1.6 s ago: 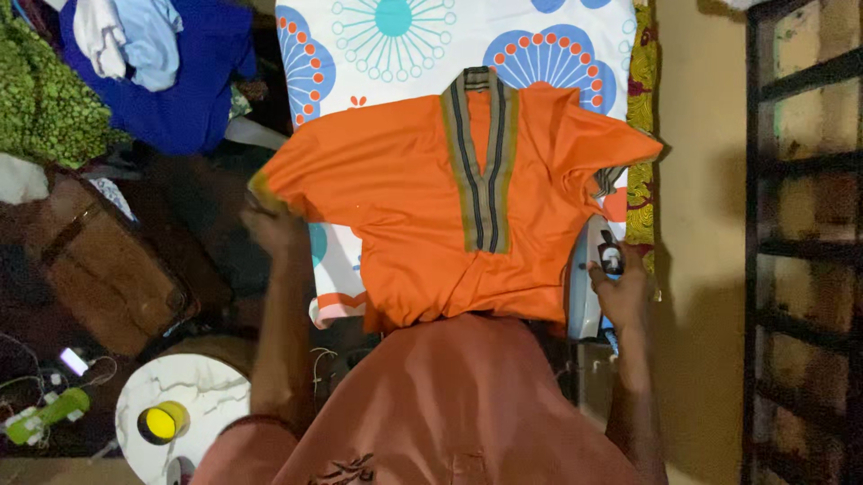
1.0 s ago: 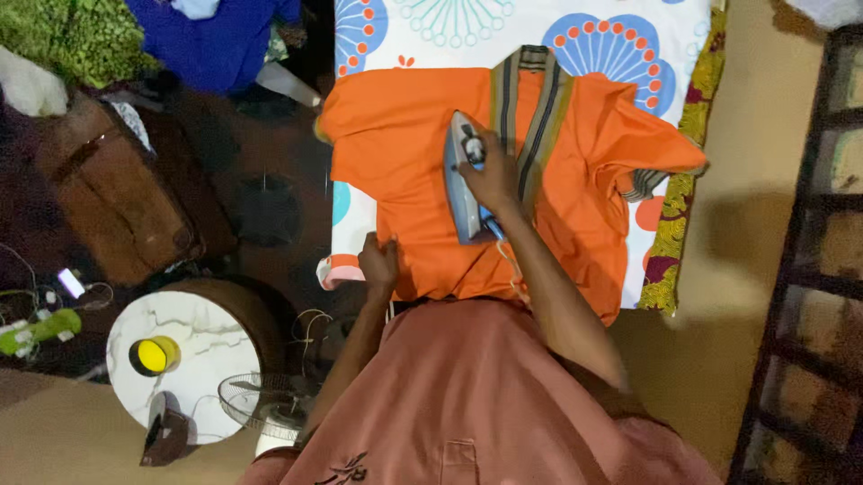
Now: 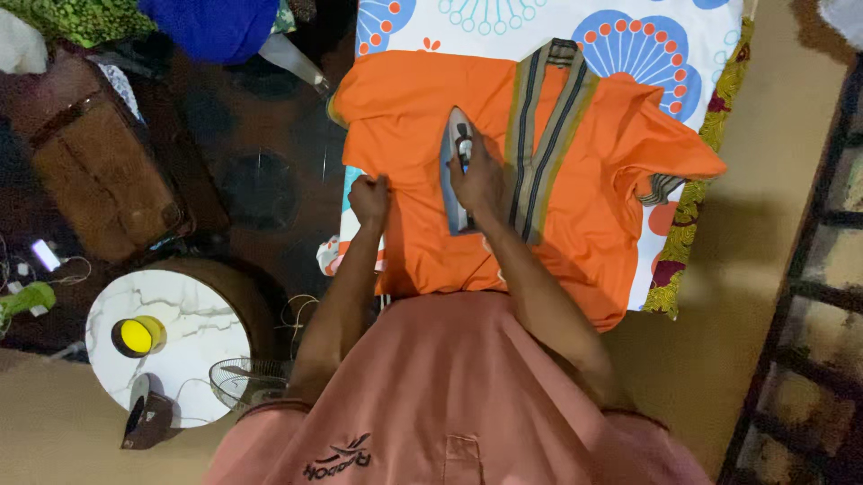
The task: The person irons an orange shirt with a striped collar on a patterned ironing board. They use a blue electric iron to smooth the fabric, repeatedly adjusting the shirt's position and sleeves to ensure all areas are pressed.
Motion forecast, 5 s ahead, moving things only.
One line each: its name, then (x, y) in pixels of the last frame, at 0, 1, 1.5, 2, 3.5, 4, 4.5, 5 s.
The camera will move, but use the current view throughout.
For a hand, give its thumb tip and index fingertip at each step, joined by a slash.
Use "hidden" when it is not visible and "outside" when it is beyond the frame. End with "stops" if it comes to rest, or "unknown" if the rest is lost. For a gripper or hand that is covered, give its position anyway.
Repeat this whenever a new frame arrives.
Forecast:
blue electric iron: (460, 171) (480, 177) (485, 154) (486, 161) (475, 176) (500, 157) (495, 166) (490, 163)
orange shirt with striped collar: (510, 178) (513, 173) (525, 171) (526, 169) (525, 176) (535, 185) stops
left hand: (386, 171)/(377, 185) (442, 65)/(448, 50) (510, 56)/(496, 40) (547, 49)/(545, 41) (433, 244)/(424, 222) (419, 237)/(399, 220) (405, 238)/(391, 239) (404, 235)/(390, 236)
right hand: (451, 154)/(473, 124) (472, 185)/(498, 157) (481, 159)/(502, 131) (475, 164)/(502, 145) (466, 175)/(482, 142) (492, 145)/(517, 119) (488, 155)/(511, 125) (486, 153)/(504, 118)

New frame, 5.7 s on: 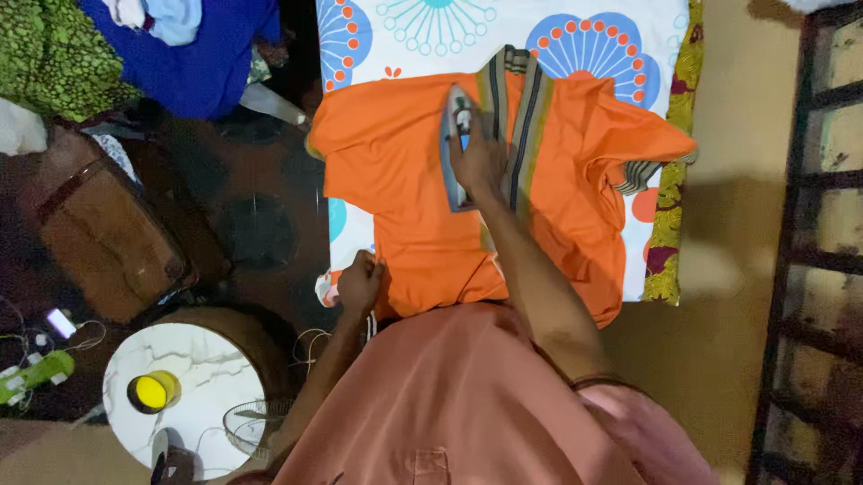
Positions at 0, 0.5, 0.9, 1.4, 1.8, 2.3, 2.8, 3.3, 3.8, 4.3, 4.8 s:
blue electric iron: (461, 148) (464, 144) (478, 177) (487, 149) (487, 164) (529, 197) (539, 197) (547, 147) (539, 145) (535, 151) (537, 122)
right hand: (454, 137)/(477, 107) (457, 131)/(475, 102) (475, 157)/(511, 134) (485, 133)/(508, 104) (484, 159)/(501, 127) (533, 183)/(555, 163) (540, 193)/(569, 172) (549, 130)/(574, 106) (540, 133)/(564, 101) (534, 140)/(558, 112) (538, 110)/(559, 82)

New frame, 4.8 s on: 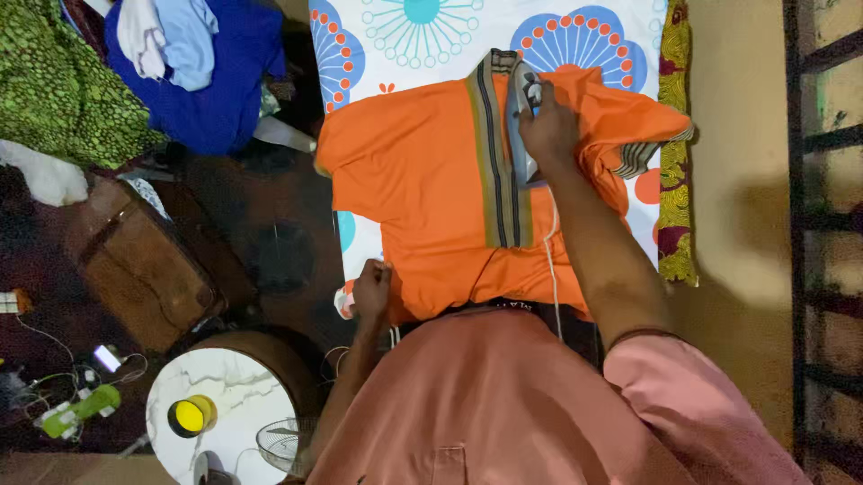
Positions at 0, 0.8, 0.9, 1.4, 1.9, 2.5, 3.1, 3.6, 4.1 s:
blue electric iron: (526, 123) (527, 128) (528, 128) (531, 198) (524, 155) (524, 193) (532, 214) (658, 224) (685, 216)
orange shirt with striped collar: (496, 186) (498, 190) (498, 188) (492, 191) (488, 192) (482, 189) (484, 189) (499, 179) (547, 203)
left hand: (389, 265)/(383, 270) (390, 266)/(386, 273) (392, 267)/(387, 273) (384, 270)/(383, 272) (398, 270)/(399, 278) (401, 259)/(404, 264) (391, 255)/(394, 263) (399, 246)/(395, 268) (414, 261)/(417, 254)
right hand: (526, 110)/(542, 81) (527, 117)/(544, 89) (526, 117)/(546, 85) (530, 192)/(550, 163) (519, 145)/(543, 109) (520, 190)/(543, 156) (529, 202)/(546, 175) (651, 222)/(682, 195) (688, 209)/(708, 183)

